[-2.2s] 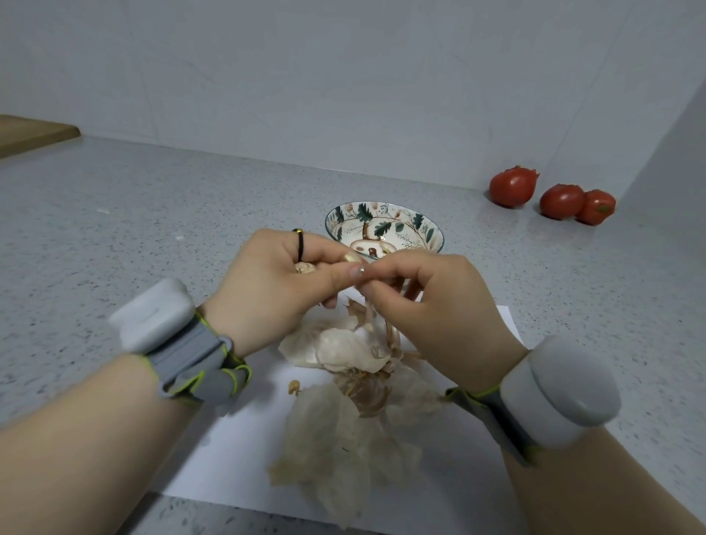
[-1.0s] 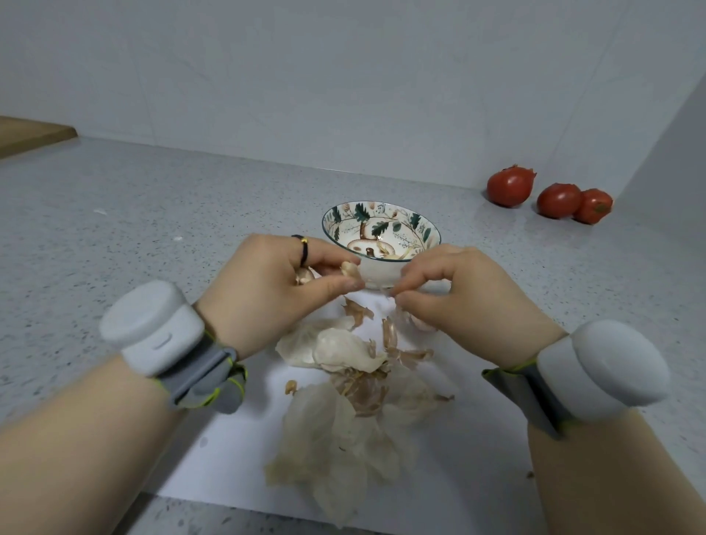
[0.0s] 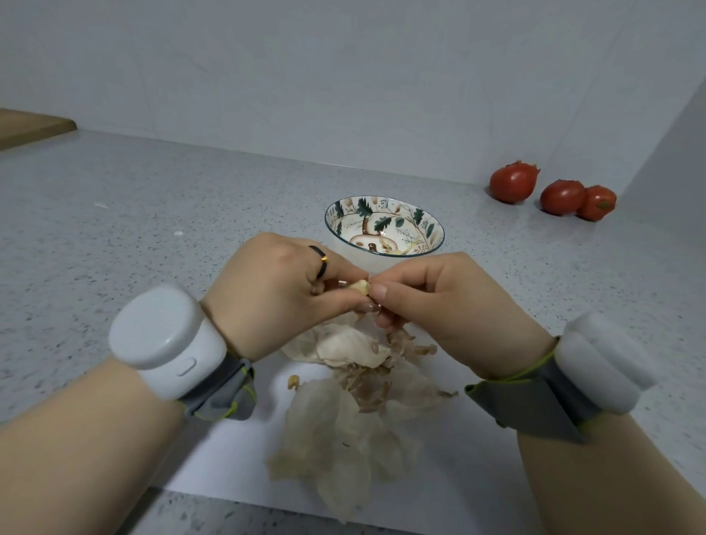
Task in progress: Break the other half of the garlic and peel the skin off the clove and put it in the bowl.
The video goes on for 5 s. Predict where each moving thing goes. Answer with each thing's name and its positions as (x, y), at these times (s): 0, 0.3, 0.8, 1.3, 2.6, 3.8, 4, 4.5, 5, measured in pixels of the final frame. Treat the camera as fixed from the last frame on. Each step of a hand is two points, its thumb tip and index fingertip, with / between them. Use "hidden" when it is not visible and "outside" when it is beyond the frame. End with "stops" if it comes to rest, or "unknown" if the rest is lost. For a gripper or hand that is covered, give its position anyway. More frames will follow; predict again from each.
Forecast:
small slender garlic clove: (360, 287) (361, 294) (364, 289) (367, 249) (392, 227) hidden hidden hidden hidden
small garlic clove: hidden hidden hidden (308, 264) (305, 268) (360, 250) (361, 246) (360, 254) (356, 246)
left hand: (379, 300)/(373, 287) (376, 304)/(357, 311) (381, 294)/(376, 298) (379, 253)/(390, 250) (327, 200)/(360, 224) (370, 268)/(383, 241) (374, 269)/(374, 229) (373, 284)/(370, 249) (349, 242)/(369, 228)
right hand: (360, 290)/(350, 303) (361, 292)/(352, 313) (369, 289)/(358, 303) (378, 272)/(370, 291) (387, 246)/(385, 269) (367, 251)/(360, 260) (369, 247)/(358, 251) (364, 250)/(355, 258) (374, 246)/(369, 253)

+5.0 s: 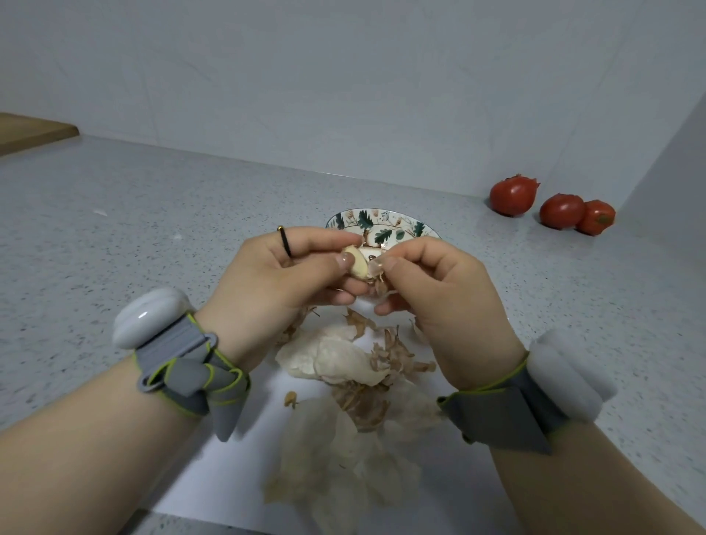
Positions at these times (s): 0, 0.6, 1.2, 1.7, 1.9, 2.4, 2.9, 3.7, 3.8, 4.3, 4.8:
small garlic clove: (357, 263) (350, 249) (361, 273) (370, 277) (361, 274) (367, 270) (357, 249) (373, 280) (371, 277) (412, 246) hidden
left hand: (350, 258)/(371, 245) (346, 246)/(356, 241) (364, 281)/(359, 273) (362, 278)/(380, 279) (376, 292)/(372, 276) (370, 280)/(378, 245) (349, 250)/(351, 243) (372, 288)/(369, 272) (374, 294)/(369, 273) (431, 347)/(409, 339) (392, 345)/(394, 319)
right hand: (375, 262)/(370, 270) (400, 275)/(397, 294) (338, 308)/(349, 290) (372, 278)/(371, 294) (368, 276)/(364, 292) (375, 272)/(377, 289) (409, 247)/(420, 264) (377, 286)/(372, 278) (365, 295)/(364, 293) (412, 250)/(415, 250) (412, 258)/(392, 242)

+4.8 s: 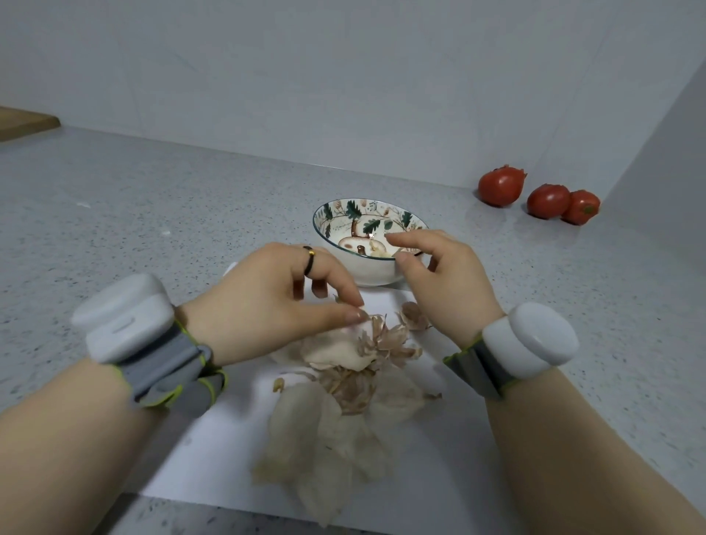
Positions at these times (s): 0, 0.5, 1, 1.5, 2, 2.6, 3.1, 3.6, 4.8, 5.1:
garlic segment with plump clove: (342, 364) (339, 360) (342, 253) (348, 251) (350, 263) (349, 269) (338, 266) (357, 320) (357, 349) (357, 349)
pointed garlic clove: hidden hidden hidden hidden hidden (375, 275) (400, 245) (390, 252) (357, 258) (360, 250)
left hand: (374, 328)/(378, 304) (348, 390)/(378, 329) (344, 250)/(366, 267) (367, 285)/(371, 263) (342, 278)/(357, 292) (357, 275)/(362, 277) (336, 264)/(359, 283) (364, 319)/(368, 303) (363, 278)/(365, 254) (356, 258)/(365, 217)
right hand: (398, 246)/(378, 231) (403, 238)/(383, 233) (336, 273)/(362, 269) (337, 291)/(362, 274) (337, 287)/(350, 285) (364, 279)/(375, 299) (403, 249)/(400, 269) (399, 248)/(399, 279) (369, 261)/(361, 262) (365, 258)/(354, 269)

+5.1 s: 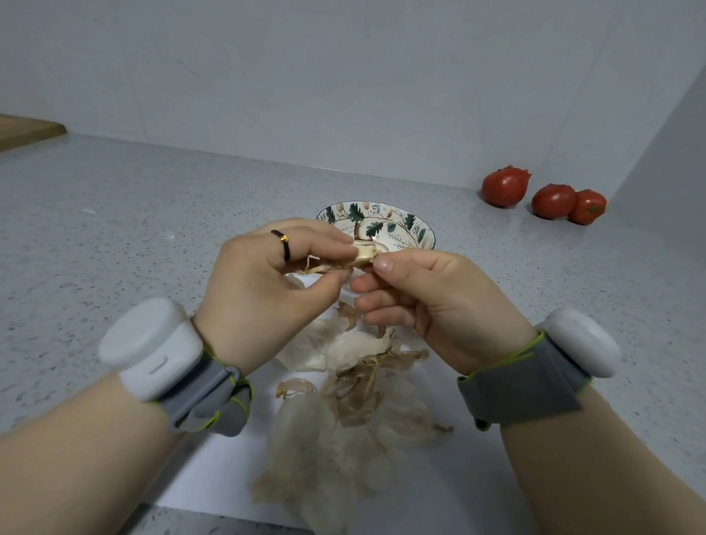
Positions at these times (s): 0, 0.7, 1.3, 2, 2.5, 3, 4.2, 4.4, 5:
garlic segment with plump clove: (361, 354) (361, 354) (361, 354) (361, 354) (361, 354) (361, 354) (361, 354) (361, 354) (346, 278)
pointed garlic clove: (363, 254) (355, 277) (357, 285) (345, 256) (346, 253) (357, 260) (367, 270) (415, 228) hidden
left hand: (359, 262)/(368, 221) (380, 308)/(376, 271) (360, 282)/(369, 265) (353, 240)/(351, 238) (332, 244)/(369, 237) (377, 276)/(378, 249) (381, 296)/(358, 246) (377, 288)/(366, 272) (378, 306)/(377, 276)
right hand: (368, 262)/(357, 274) (358, 277)/(350, 283) (363, 266)/(366, 279) (389, 251)/(393, 269) (372, 297)/(399, 316) (345, 284)/(363, 297) (376, 254)/(386, 258) (421, 221)/(427, 225) (424, 224)/(413, 209)

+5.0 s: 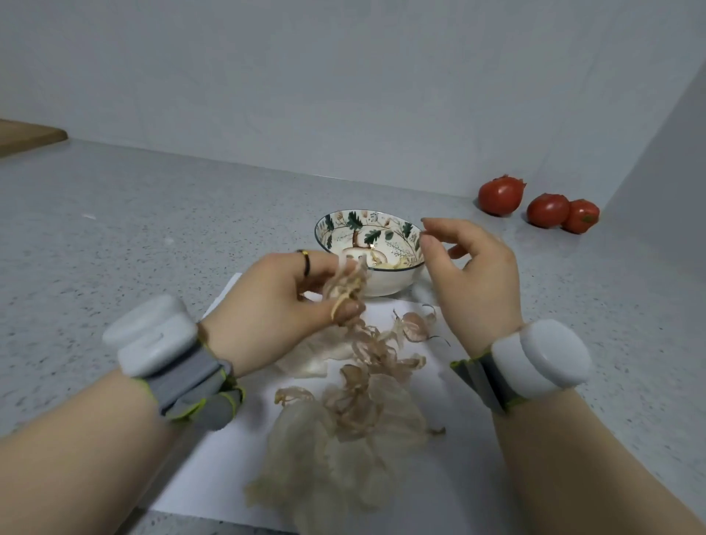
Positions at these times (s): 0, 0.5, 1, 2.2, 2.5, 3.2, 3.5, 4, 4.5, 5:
garlic segment with plump clove: (345, 286) (347, 266) (342, 274) (346, 281) (346, 296) (352, 294) (345, 281) (350, 283) (364, 289) (369, 295)
papery garlic skin piece: hidden hidden hidden hidden hidden (401, 250) (376, 325) (390, 336) stops
white garlic skin piece: hidden hidden hidden hidden hidden hidden hidden (341, 247) (398, 235) (401, 294)
left hand: (376, 314)/(375, 284) (350, 283)/(351, 262) (360, 289)/(368, 281) (346, 294)/(362, 290) (357, 305)/(377, 300) (360, 297)/(374, 270) (343, 277)/(353, 260) (355, 289)/(356, 250) (364, 308)/(363, 272) (371, 311)/(367, 312)
right hand: (421, 233)/(410, 218) (334, 299)/(356, 275) (338, 289)/(369, 282) (357, 262)/(356, 268) (348, 297)/(358, 285) (399, 252)/(398, 265) (376, 316)/(387, 324) (358, 276)/(370, 265) (400, 240)/(404, 279) (400, 278)/(372, 284)

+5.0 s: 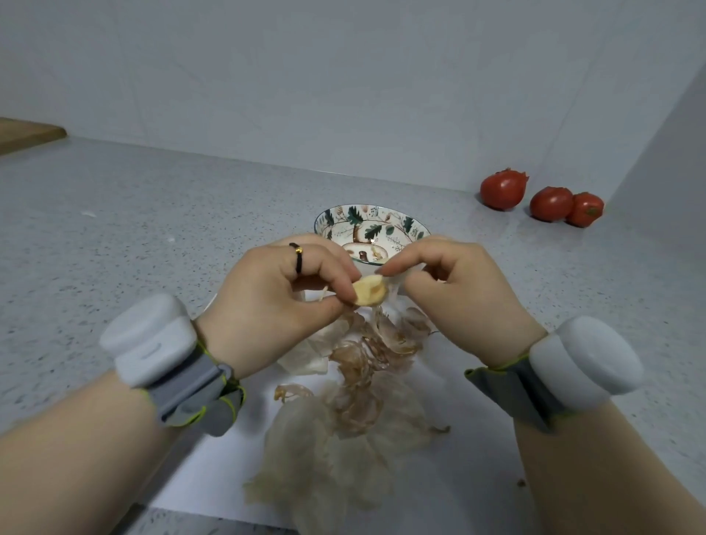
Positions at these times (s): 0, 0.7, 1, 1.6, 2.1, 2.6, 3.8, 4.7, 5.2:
garlic segment with plump clove: (368, 290) (370, 272) (422, 234) hidden hidden hidden hidden hidden hidden
half garlic bulb: (278, 326) (278, 326) (278, 326) (278, 326) (270, 308) (274, 297) (351, 265) (365, 273) (370, 264)
white garlic skin piece: (402, 289) (414, 316) (420, 330) (424, 332) (436, 340) (436, 340) hidden hidden hidden
left hand: (371, 307)/(366, 307) (367, 305)/(372, 291) (360, 275)/(355, 265) (305, 231)/(303, 238) (305, 295)/(293, 267) (285, 301)/(283, 283) (342, 294)/(348, 269) (375, 279)/(328, 326) (359, 269)/(337, 328)
right hand: (400, 273)/(372, 279) (344, 296)/(350, 271) (414, 226)/(403, 220) (419, 319)/(416, 324) (442, 255)/(446, 273) (463, 215)/(457, 236) (355, 260)/(366, 271) (362, 246)/(366, 275) (369, 219)/(372, 273)

